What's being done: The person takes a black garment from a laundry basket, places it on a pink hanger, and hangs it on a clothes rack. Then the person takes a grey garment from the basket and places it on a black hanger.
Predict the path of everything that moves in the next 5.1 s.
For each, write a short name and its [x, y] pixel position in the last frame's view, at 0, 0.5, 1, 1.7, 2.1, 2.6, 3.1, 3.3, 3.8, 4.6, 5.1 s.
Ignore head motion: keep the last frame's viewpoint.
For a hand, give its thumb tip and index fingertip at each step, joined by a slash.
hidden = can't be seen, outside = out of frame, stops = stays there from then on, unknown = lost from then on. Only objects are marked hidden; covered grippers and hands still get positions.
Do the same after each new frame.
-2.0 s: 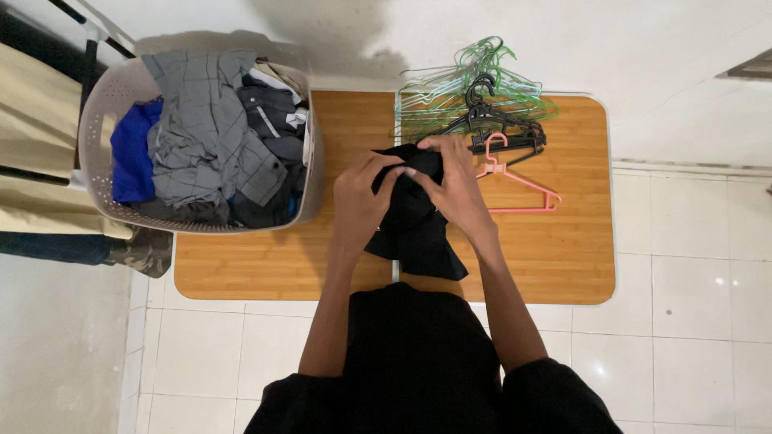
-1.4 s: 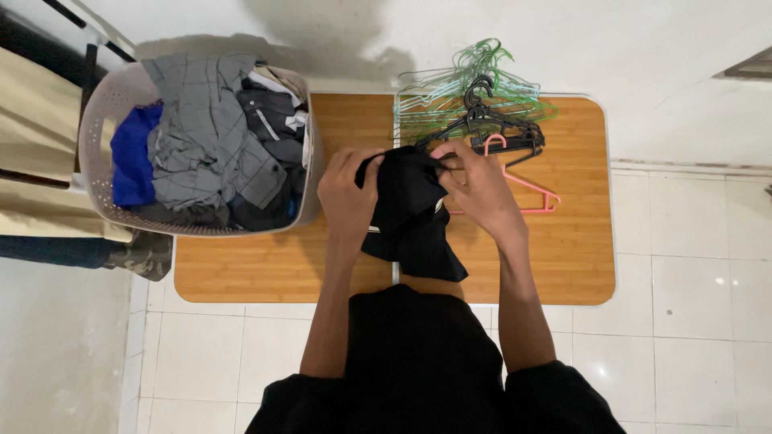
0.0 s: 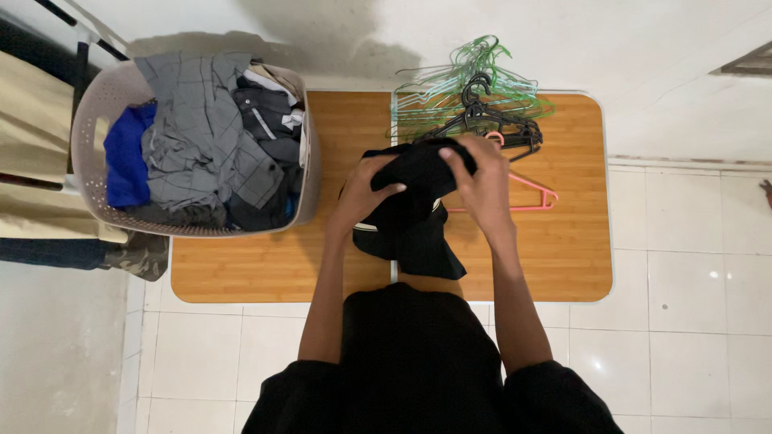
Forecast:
black garment with white trim: [413, 203] [405, 208] [408, 197] [400, 207] [404, 199] [383, 203] [390, 191] [393, 186] [381, 200] [397, 183] [398, 202]
left hand: [404, 185]/[398, 157] [403, 181]/[409, 160] [392, 190]/[387, 178] [399, 181]/[396, 164] [378, 187]/[372, 177] [387, 171]/[382, 158] [387, 195]/[359, 171] [376, 186]/[372, 174] [373, 171]/[374, 159] [369, 195]/[362, 175] [357, 177]/[357, 161]
right hand: [446, 152]/[454, 142] [414, 190]/[418, 148] [462, 158]/[460, 144] [419, 181]/[414, 159] [444, 166]/[442, 148] [396, 192]/[408, 148] [415, 165]/[422, 148] [421, 159]/[425, 148] [403, 183]/[417, 144] [439, 150]/[436, 148] [436, 176]/[438, 144]

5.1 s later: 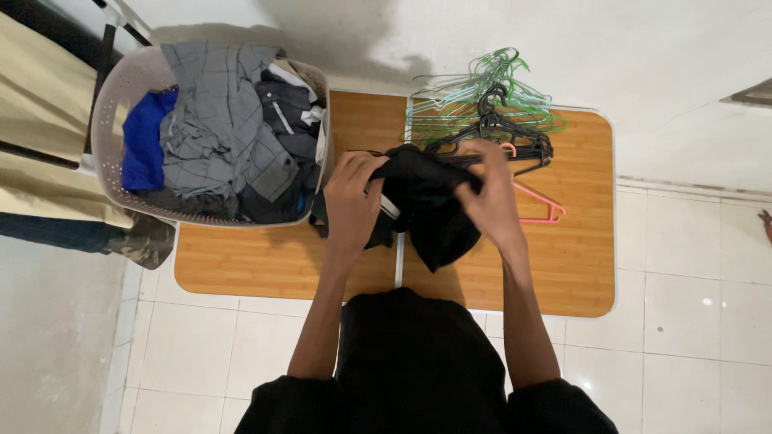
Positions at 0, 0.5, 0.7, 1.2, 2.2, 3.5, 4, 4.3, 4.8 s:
left hand: [380, 175]/[382, 159] [397, 176]/[393, 161] [388, 197]/[389, 158] [365, 172]/[364, 165] [384, 189]/[378, 173] [402, 179]/[406, 166] [393, 161]/[401, 152] [391, 158]/[398, 149] [374, 157]/[372, 139]
right hand: [459, 180]/[465, 148] [427, 168]/[429, 159] [436, 162]/[440, 159] [485, 149]/[485, 153] [454, 155]/[453, 148] [451, 149]/[451, 146] [423, 180]/[435, 153] [408, 195]/[418, 159] [431, 169]/[432, 155]

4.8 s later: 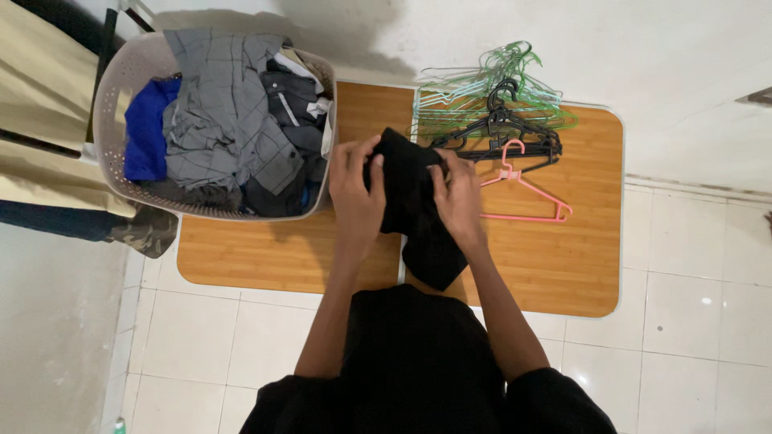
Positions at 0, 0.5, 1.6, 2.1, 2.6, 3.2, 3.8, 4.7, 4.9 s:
black garment with white trim: [415, 203] [423, 200] [418, 216] [419, 214] [427, 214] [419, 216] [427, 205] stops
left hand: [379, 156]/[377, 137] [393, 184]/[392, 163] [402, 174]/[400, 163] [387, 160]/[380, 153] [425, 178]/[417, 175] [410, 153]/[403, 161] [407, 170]/[404, 163] [416, 172]/[415, 164] [420, 179]/[416, 172]
right hand: [436, 168]/[438, 154] [442, 151]/[447, 139] [421, 191]/[438, 157] [436, 170]/[443, 163] [440, 146]/[446, 146] [436, 186]/[442, 179] [451, 144]/[451, 149] [454, 153]/[455, 154] [453, 153]/[451, 157]

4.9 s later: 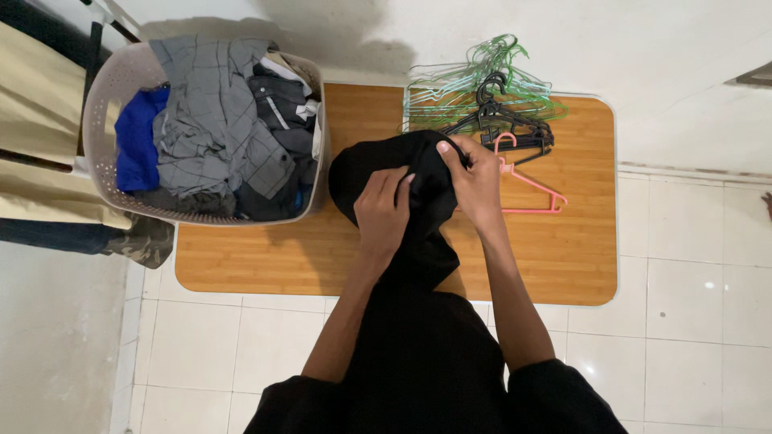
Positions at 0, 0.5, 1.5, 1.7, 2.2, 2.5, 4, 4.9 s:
left hand: [410, 172]/[406, 165] [389, 151]/[387, 155] [398, 168]/[396, 161] [389, 157]/[385, 152] [372, 152]/[372, 147] [392, 150]/[387, 146] [410, 169]/[405, 160] [372, 144]/[371, 148]
right hand: [442, 145]/[441, 149] [416, 178]/[432, 156] [439, 142]/[448, 135] [433, 153]/[449, 152] [432, 158]/[436, 157] [451, 145]/[451, 151] [448, 143]/[446, 154] [440, 158]/[444, 155]

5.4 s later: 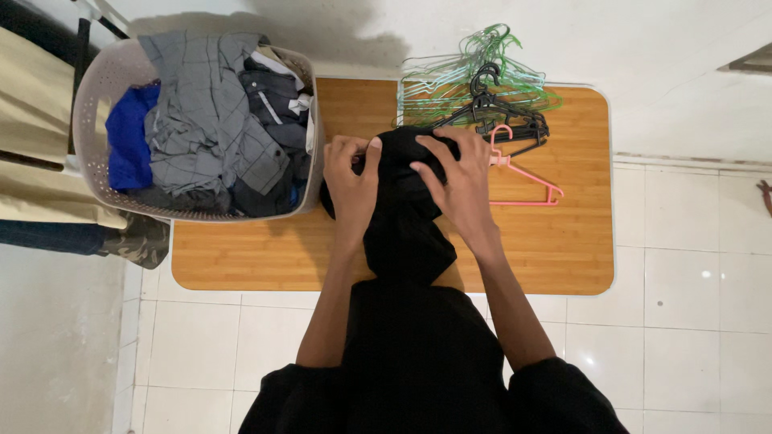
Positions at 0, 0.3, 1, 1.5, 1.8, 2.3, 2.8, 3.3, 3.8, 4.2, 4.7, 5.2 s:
left hand: [377, 142]/[372, 154] [383, 143]/[372, 142] [402, 156]/[396, 153] [383, 142]/[380, 139] [368, 136]/[364, 134] [401, 177]/[398, 157] [387, 154]/[386, 147] [379, 154]/[376, 149] [393, 161]/[387, 157] [394, 163]/[390, 159] [377, 153]/[375, 147] [380, 161]/[378, 154]
right hand: [418, 166]/[426, 145] [426, 152]/[431, 150] [440, 136]/[446, 136] [419, 166]/[423, 158] [442, 156]/[443, 151] [447, 146]/[446, 147] [461, 137]/[457, 140] [433, 157]/[437, 151] [450, 149]/[451, 142] [449, 153]/[450, 147] [457, 153]/[455, 147] [425, 163]/[431, 159]

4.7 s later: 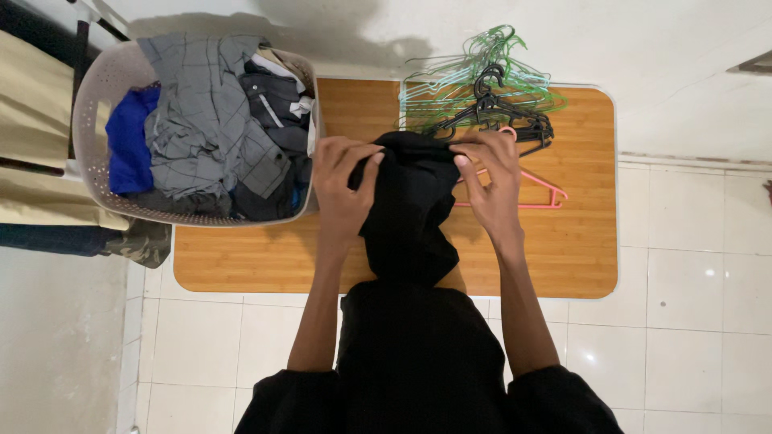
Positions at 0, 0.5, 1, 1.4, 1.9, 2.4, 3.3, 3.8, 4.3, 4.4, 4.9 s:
left hand: [378, 155]/[375, 150] [381, 163]/[378, 157] [364, 160]/[369, 152] [394, 173]/[394, 158] [369, 154]/[367, 147] [374, 154]/[373, 148] [397, 174]/[402, 152] [403, 169]/[400, 160] [387, 155]/[382, 157] [388, 155]/[383, 157] [406, 179]/[398, 154]
right hand: [457, 156]/[455, 150] [425, 166]/[431, 162] [453, 147]/[456, 145] [448, 151]/[451, 150] [460, 145]/[459, 145] [431, 168]/[430, 151] [436, 157]/[439, 153] [449, 153]/[448, 153] [412, 183]/[420, 160] [414, 178]/[419, 166] [441, 160]/[446, 158]

